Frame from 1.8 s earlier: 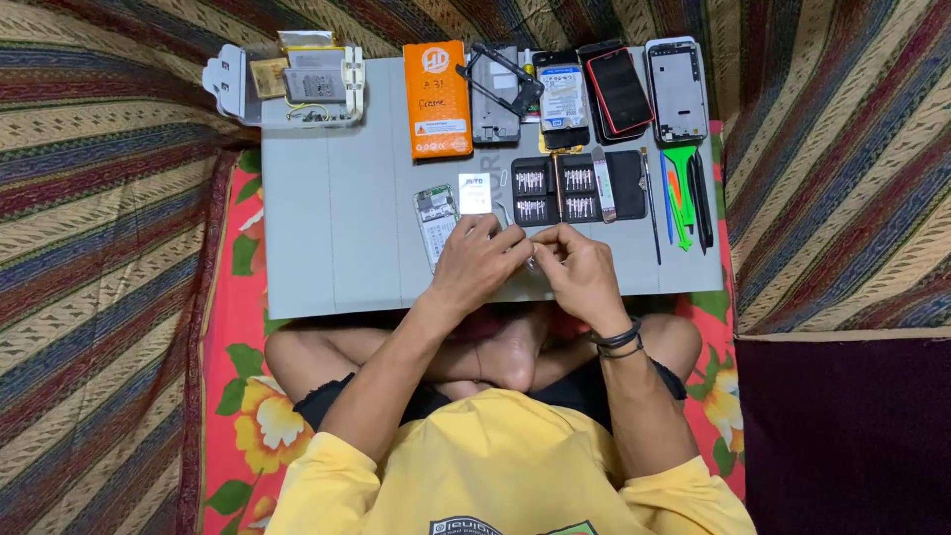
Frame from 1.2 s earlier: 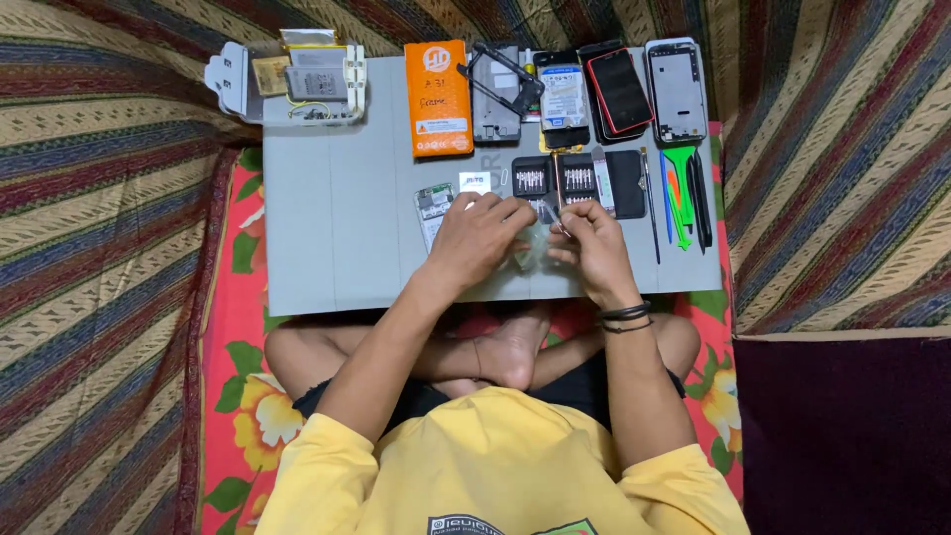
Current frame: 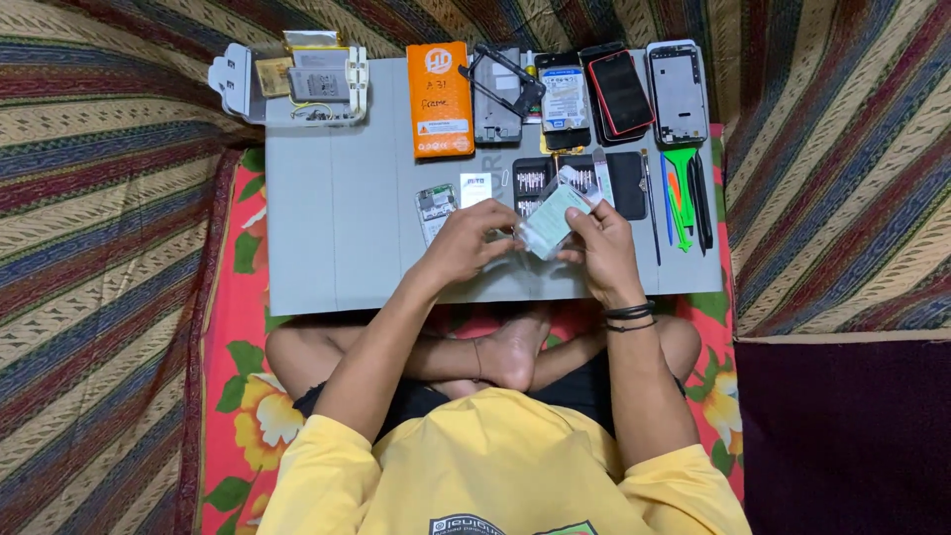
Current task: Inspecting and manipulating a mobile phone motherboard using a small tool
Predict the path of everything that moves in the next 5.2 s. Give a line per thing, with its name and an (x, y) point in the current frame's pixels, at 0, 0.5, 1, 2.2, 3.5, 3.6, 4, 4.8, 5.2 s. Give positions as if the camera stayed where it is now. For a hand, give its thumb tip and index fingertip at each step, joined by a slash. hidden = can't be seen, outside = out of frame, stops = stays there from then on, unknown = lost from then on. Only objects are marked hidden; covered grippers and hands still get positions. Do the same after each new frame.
clear plastic bag with green paper: (551, 221) (541, 234) (463, 177) (371, 145) stops
small silver screwdriver bit: hidden hidden (341, 204) hidden hidden hidden hidden (518, 274) (517, 279)
left hand: (514, 246)/(523, 233) (491, 263)/(514, 253) (345, 211)/(340, 203) (495, 228)/(492, 209) (444, 227)/(422, 189) (443, 226)/(422, 189) (444, 228)/(423, 194) (442, 212)/(429, 169) (446, 228)/(422, 170)
right hand: (573, 210)/(570, 208) (566, 219)/(561, 214) (486, 163)/(492, 136) (552, 222)/(549, 210) (466, 259)/(461, 250) (468, 258)/(463, 249) (475, 252)/(471, 247) (530, 271)/(510, 264) (535, 276)/(517, 267)

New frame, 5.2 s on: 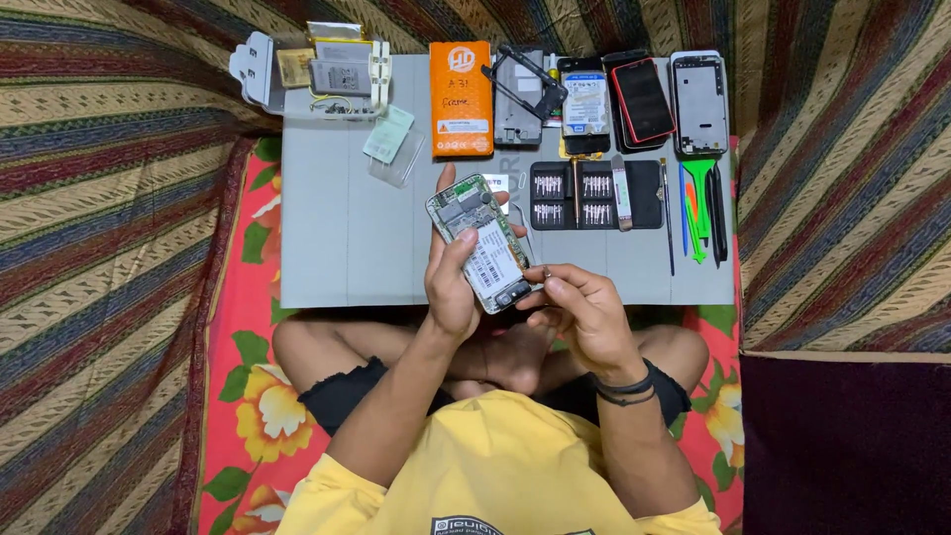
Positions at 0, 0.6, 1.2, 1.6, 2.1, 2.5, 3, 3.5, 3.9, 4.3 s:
opened phone with exposed motherboard: (480, 244) (486, 255) (494, 257) (495, 261) (497, 262) (501, 262) (453, 240) (431, 242) (451, 235) (457, 234)
small silver screwdriver bit: (535, 285) (569, 262) (531, 246) (526, 246) (523, 244) (525, 243) (564, 241) (554, 244) (545, 246) (542, 252)
left hand: (470, 232)/(447, 171) (497, 259)/(460, 179) (502, 264)/(469, 179) (508, 269)/(479, 182) (507, 267)/(481, 184) (510, 267)/(487, 184) (454, 233)/(440, 211) (431, 235)/(414, 227) (451, 227)/(432, 224) (452, 225)/(429, 238)
right hand: (554, 283)/(535, 274) (563, 273)/(566, 245) (541, 246)/(536, 239) (542, 249)/(531, 240) (539, 248)/(527, 241) (539, 248)/(527, 240) (572, 251)/(578, 246) (565, 252)/(570, 250) (556, 254)/(560, 251) (551, 260)/(556, 256)

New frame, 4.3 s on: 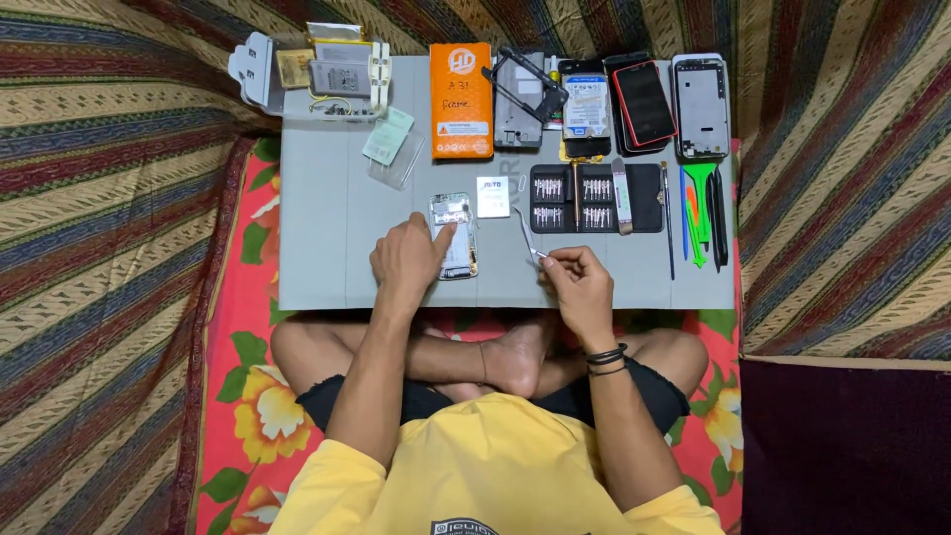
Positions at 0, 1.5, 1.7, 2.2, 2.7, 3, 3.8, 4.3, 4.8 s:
small silver screwdriver bit: (538, 254) (507, 252) (508, 253) (508, 255) (504, 258) (507, 253) (463, 215) (462, 216) (443, 213)
copper screwdriver handle: (576, 196) (576, 196) (576, 196) (576, 196) (573, 186) (570, 185) (506, 288) (501, 286) (487, 283)
left hand: (448, 227)/(425, 240) (495, 255)/(495, 253) (496, 256)/(496, 254) (495, 259)/(496, 255) (493, 260)/(491, 258) (493, 254)/(493, 253) (475, 234)/(475, 232) (451, 225)/(450, 223) (430, 221)/(430, 219)
right hand: (547, 262)/(552, 258) (641, 259)/(647, 246) (665, 260)/(667, 250) (640, 249)/(646, 238) (573, 210)/(583, 210) (574, 205)/(584, 212) (514, 296)/(513, 285) (510, 278)/(508, 303) (498, 281)/(499, 295)

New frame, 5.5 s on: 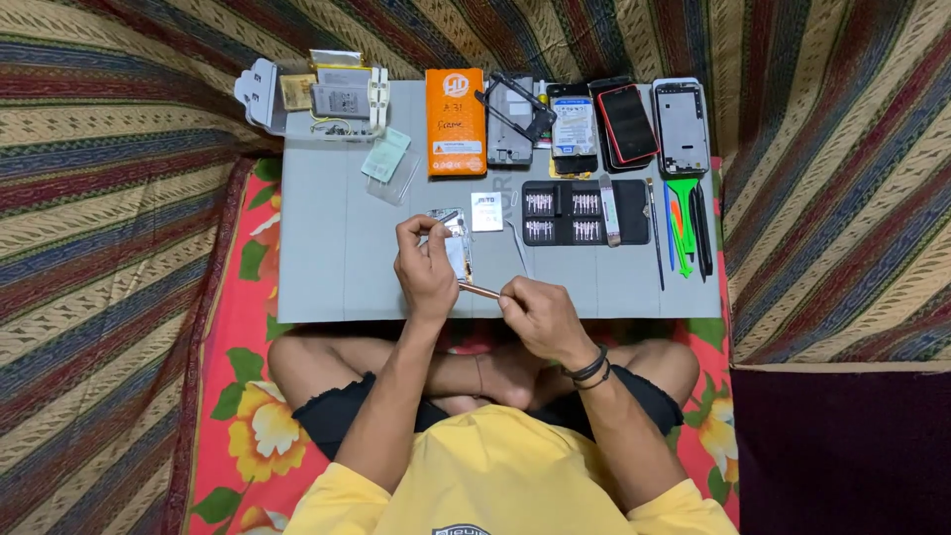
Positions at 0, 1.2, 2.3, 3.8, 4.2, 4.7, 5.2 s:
small silver screwdriver bit: (447, 218) (465, 222) (514, 260) (515, 273) (519, 269) (521, 272) (512, 265)
copper screwdriver handle: (490, 294) (504, 297) (562, 269) (556, 280) (558, 278) (556, 277) (588, 226)
left hand: (433, 225)/(434, 225) (449, 230)/(448, 230) (496, 257)/(493, 255) (499, 267)/(504, 270) (508, 268)/(510, 262) (514, 276)/(512, 270) (498, 265)/(499, 262)
right hand: (503, 291)/(506, 306) (515, 306)/(520, 268) (549, 271)/(538, 255) (541, 280)/(531, 267) (543, 278)/(534, 265) (540, 281)/(531, 266) (577, 237)/(574, 225)

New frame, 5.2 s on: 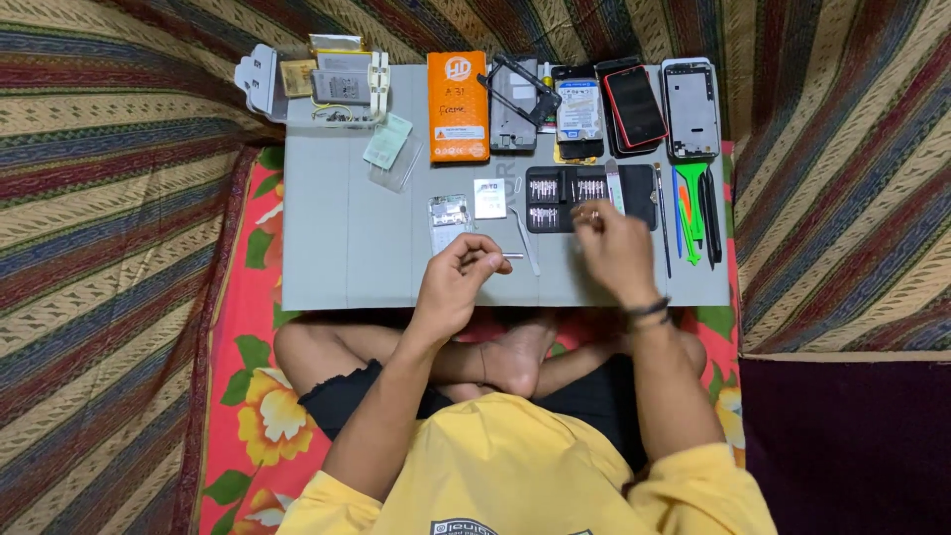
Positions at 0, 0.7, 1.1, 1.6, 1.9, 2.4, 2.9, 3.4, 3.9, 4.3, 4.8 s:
small silver screwdriver bit: (513, 256) (485, 258) (494, 261) (501, 269) (485, 264) (482, 260) (494, 254) (511, 247) (523, 261) (527, 272) (521, 275)
copper screwdriver handle: (590, 215) (578, 174) (572, 172) (567, 172) (566, 173) (600, 173) (541, 237) (542, 256) (546, 265) (548, 276) (543, 281)
left hand: (498, 256)/(500, 253) (467, 251)/(471, 257) (475, 249)/(480, 258) (483, 255)/(484, 267) (464, 247)/(473, 261) (466, 237)/(473, 243) (519, 252)/(520, 236) (504, 248)/(506, 239) (511, 261)/(515, 252) (517, 270)/(520, 265) (519, 278)/(513, 271)
right hand: (580, 227)/(578, 215) (584, 191)/(584, 177) (577, 187)/(586, 175) (582, 182)/(591, 186) (574, 186)/(589, 176) (578, 182)/(578, 189) (526, 240)/(531, 251) (543, 258)/(528, 250) (542, 263)/(535, 253) (534, 274)/(532, 260) (539, 280)/(536, 271)

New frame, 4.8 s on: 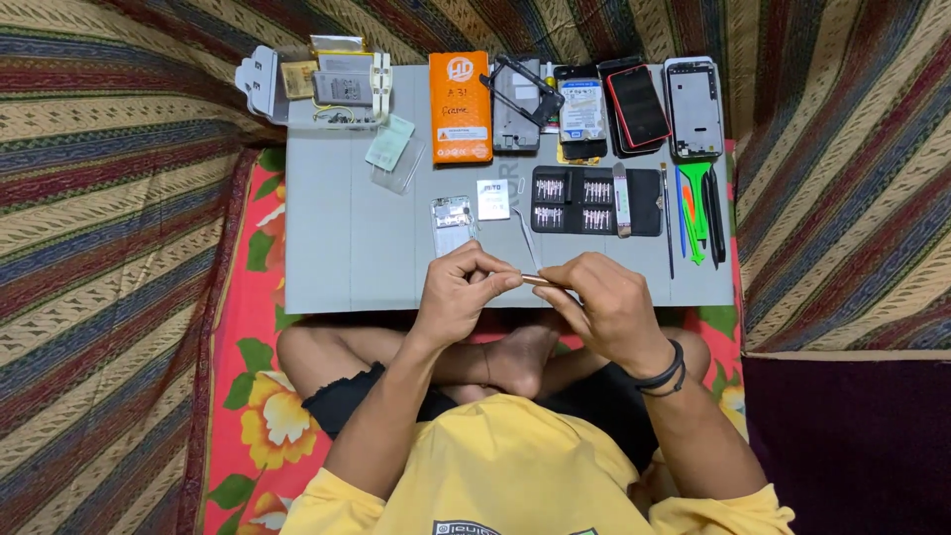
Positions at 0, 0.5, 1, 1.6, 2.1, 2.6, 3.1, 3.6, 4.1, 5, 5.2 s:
opened phone with exposed motherboard: (453, 227) (453, 227) (453, 227) (453, 227) (452, 238) (449, 222) (449, 218) (438, 223) (444, 239) (478, 255) (479, 255)
small silver screwdriver bit: (523, 276) (521, 265) (479, 274) (489, 274) (509, 248) (528, 236) (506, 236) (510, 236) (504, 234) (554, 229) (552, 232)
copper screwdriver handle: (545, 282) (539, 281) (507, 290) (515, 293) (523, 268) (530, 279) (520, 266) (521, 265) (518, 266) (558, 263) (558, 262)
left hand: (520, 279)/(515, 272) (443, 225)/(462, 216) (456, 221)/(459, 214) (470, 230)/(479, 219) (465, 232)/(428, 202) (463, 247)/(422, 193) (462, 246)/(418, 191) (448, 249)/(407, 193) (443, 236)/(415, 198) (487, 248)/(470, 213) (491, 245)/(463, 213)
right hand: (541, 282)/(538, 273) (541, 279)/(527, 279) (506, 294)/(500, 292) (504, 292)/(504, 275) (524, 274)/(518, 253) (536, 263)/(535, 249) (508, 268)/(503, 254) (510, 269)/(503, 252) (500, 267)/(499, 249) (544, 272)/(551, 247) (543, 271)/(550, 246)

